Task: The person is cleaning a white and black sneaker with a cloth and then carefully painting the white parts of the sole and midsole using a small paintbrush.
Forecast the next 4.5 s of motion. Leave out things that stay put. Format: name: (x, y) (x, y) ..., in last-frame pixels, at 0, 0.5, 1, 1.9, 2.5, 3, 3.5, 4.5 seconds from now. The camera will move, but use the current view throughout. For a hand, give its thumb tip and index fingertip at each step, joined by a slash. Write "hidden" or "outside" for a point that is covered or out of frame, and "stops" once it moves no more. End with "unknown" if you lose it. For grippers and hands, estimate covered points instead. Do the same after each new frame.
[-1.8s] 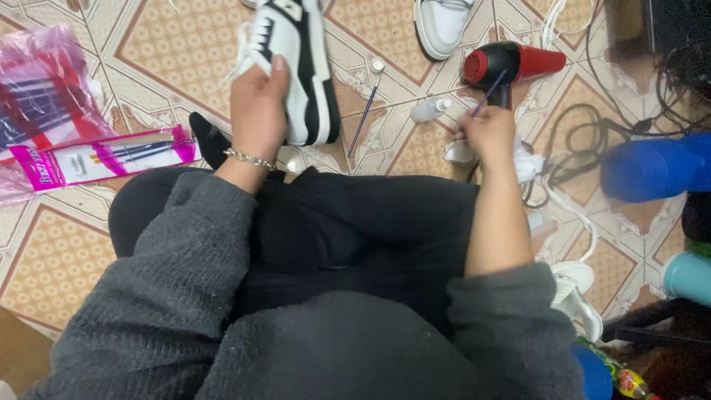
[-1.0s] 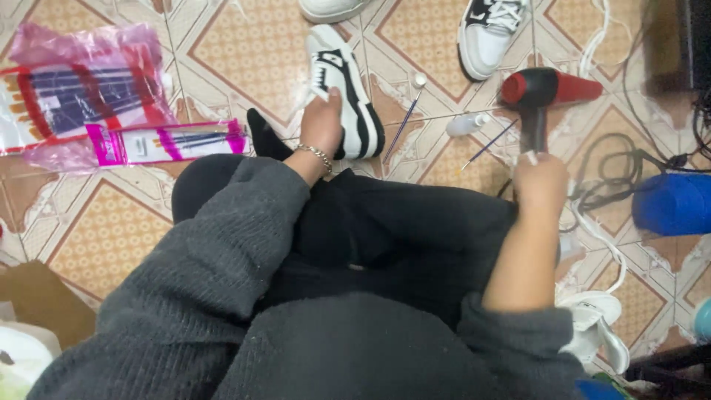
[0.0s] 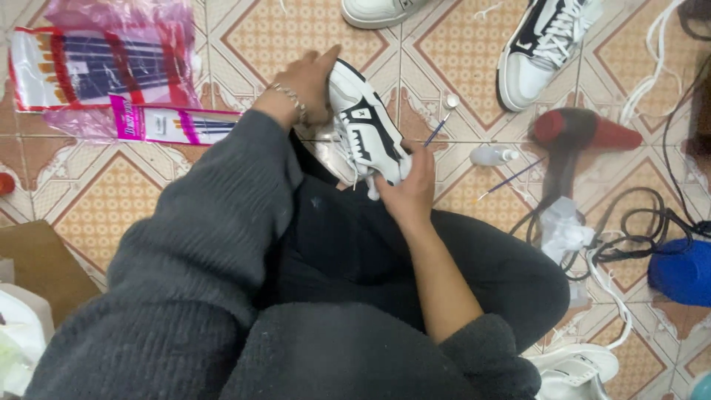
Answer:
white and black sneaker: (367, 124) (372, 200) (360, 274) (359, 277) (342, 281) hidden hidden (352, 270)
small white cloth: (404, 167) (454, 210) (422, 289) (400, 284) (371, 296) hidden hidden (378, 296)
left hand: (313, 121)/(339, 44) (337, 213)/(300, 169) (332, 292)/(298, 250) (333, 299)/(302, 262) (314, 302)/(290, 269) unknown
right hand: (381, 176)/(405, 143) (426, 215)/(441, 176) (412, 285)/(442, 276) (391, 283)/(394, 277) (358, 288)/(364, 288) outside outside (365, 281)/(368, 274)

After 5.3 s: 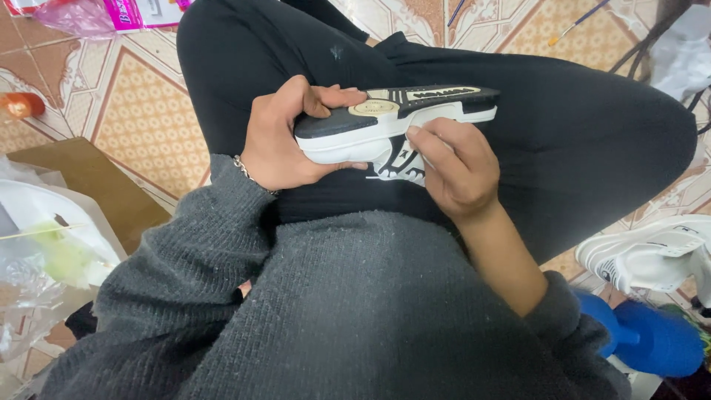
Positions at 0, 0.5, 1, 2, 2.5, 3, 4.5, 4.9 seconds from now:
small white cloth: (416, 138) (434, 156) (424, 146) (415, 160) (429, 154) (473, 157) (410, 162) (425, 148)
left hand: (365, 157)/(327, 115) (362, 159)/(327, 114) (362, 157)/(326, 114) (369, 160)/(312, 120) (369, 161)/(312, 118) (366, 159)/(312, 113) (363, 160)/(308, 107) (362, 161)/(307, 106)
right hand: (417, 136)/(405, 127) (423, 134)/(419, 124) (424, 140)/(410, 129) (401, 146)/(403, 137) (413, 144)/(410, 135) (448, 145)/(463, 134) (405, 159)/(397, 149) (410, 141)/(406, 133)

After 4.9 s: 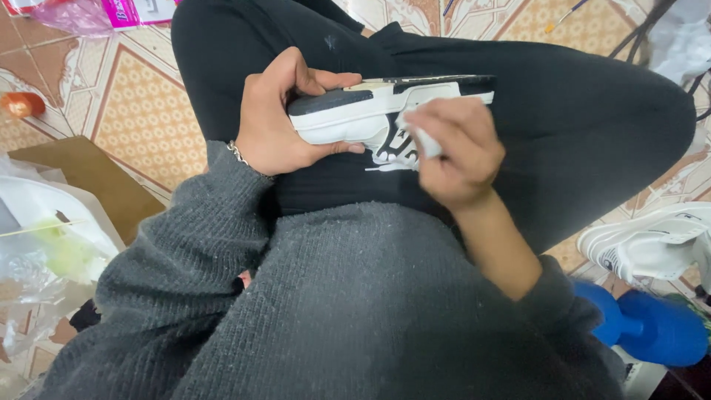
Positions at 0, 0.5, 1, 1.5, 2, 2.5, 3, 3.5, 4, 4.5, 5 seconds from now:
small white cloth: (422, 138) (419, 140) (523, 136) (427, 138) (443, 132) (433, 130) (418, 135) (427, 131) (492, 136) (518, 156) (451, 125)
right hand: (407, 131)/(403, 123) (406, 139)/(398, 131) (529, 135)/(569, 116) (417, 146)/(426, 126) (436, 137)/(437, 119) (428, 133)/(429, 115) (414, 140)/(412, 119) (423, 139)/(420, 118) (486, 140)/(489, 127) (528, 148)/(530, 136) (444, 142)/(443, 122)

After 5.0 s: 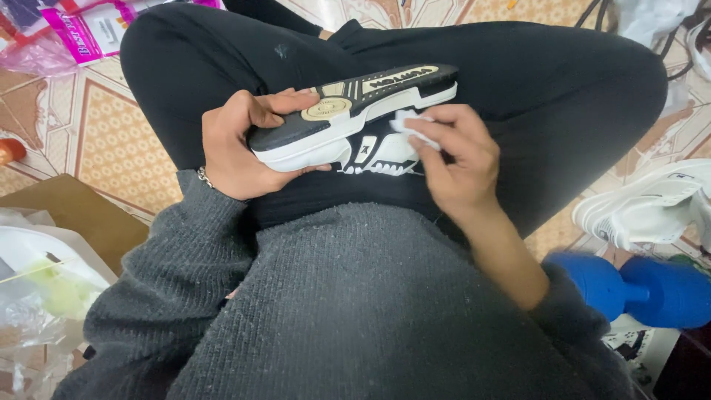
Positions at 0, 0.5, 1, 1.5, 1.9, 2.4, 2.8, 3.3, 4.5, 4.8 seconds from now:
white and black sneaker: (355, 120) (349, 117) (352, 119) (354, 121) (353, 122) (353, 118) (356, 120) (365, 140) (363, 133) (363, 134)
small white cloth: (413, 127) (383, 144) (395, 131) (462, 126) (463, 119) (471, 152) (445, 128) (438, 143) (419, 131) (408, 133)
left hand: (326, 162)/(264, 131) (326, 161)/(262, 128) (326, 158)/(263, 126) (324, 161)/(260, 126) (316, 158)/(272, 119) (318, 155)/(275, 115) (319, 164)/(280, 127) (319, 176)/(286, 166) (317, 176)/(289, 156) (319, 179)/(287, 168)
right hand: (410, 144)/(404, 125) (390, 149)/(380, 135) (395, 141)/(385, 131) (479, 137)/(485, 116) (464, 138)/(466, 130) (447, 141)/(463, 166) (436, 132)/(442, 135) (434, 142)/(431, 132) (421, 126)/(409, 124) (410, 132)/(403, 134)

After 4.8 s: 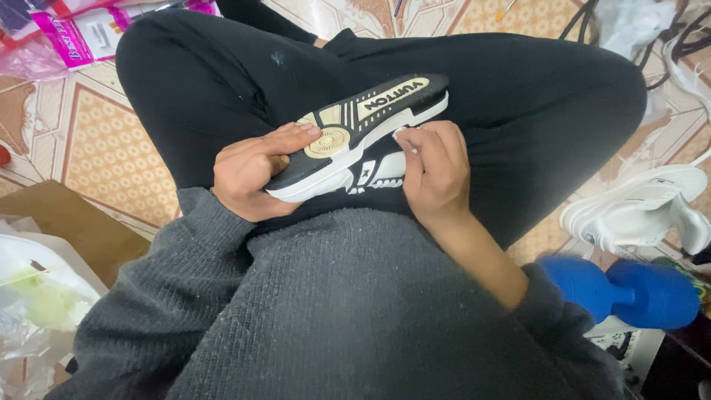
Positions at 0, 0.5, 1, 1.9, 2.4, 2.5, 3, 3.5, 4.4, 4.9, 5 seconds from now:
small white cloth: (401, 137) (421, 150) (402, 136) (380, 150) (450, 155) (457, 163) (406, 153) (388, 141) (393, 137) (382, 146) (381, 147)
right hand: (404, 136)/(396, 138) (407, 147)/(416, 136) (404, 132)/(398, 130) (383, 144)/(375, 147) (440, 145)/(443, 156) (434, 144)/(444, 160) (393, 145)/(392, 142) (391, 145)/(381, 139) (394, 143)/(383, 138) (386, 148)/(375, 144) (384, 148)/(373, 143)

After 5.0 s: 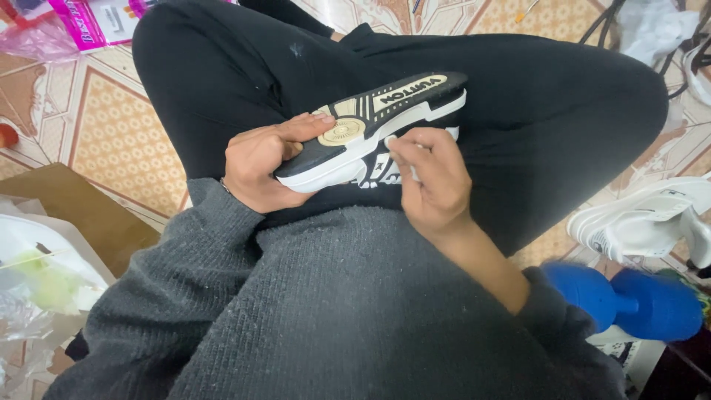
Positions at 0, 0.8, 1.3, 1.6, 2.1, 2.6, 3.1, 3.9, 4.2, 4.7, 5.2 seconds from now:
small white cloth: (393, 143) (396, 141) (391, 143) (392, 142) (391, 143) (374, 170) (376, 158) (421, 140) (449, 168) (480, 132) (527, 121)
left hand: (327, 171)/(296, 155) (327, 172)/(298, 155) (328, 169)/(297, 155) (328, 165)/(295, 154) (330, 164)/(297, 153) (331, 163)/(297, 150) (335, 164)/(293, 146) (332, 161)/(293, 145) (331, 164)/(290, 145) (329, 164)/(288, 142) (324, 160)/(287, 137)
right hand: (396, 144)/(385, 139) (398, 144)/(388, 140) (396, 147)/(383, 143) (396, 145)/(385, 141) (396, 145)/(384, 141) (382, 169)/(370, 167) (381, 169)/(364, 161) (421, 138)/(407, 130) (425, 147)/(416, 143) (500, 125)/(487, 98) (522, 119)/(531, 98)

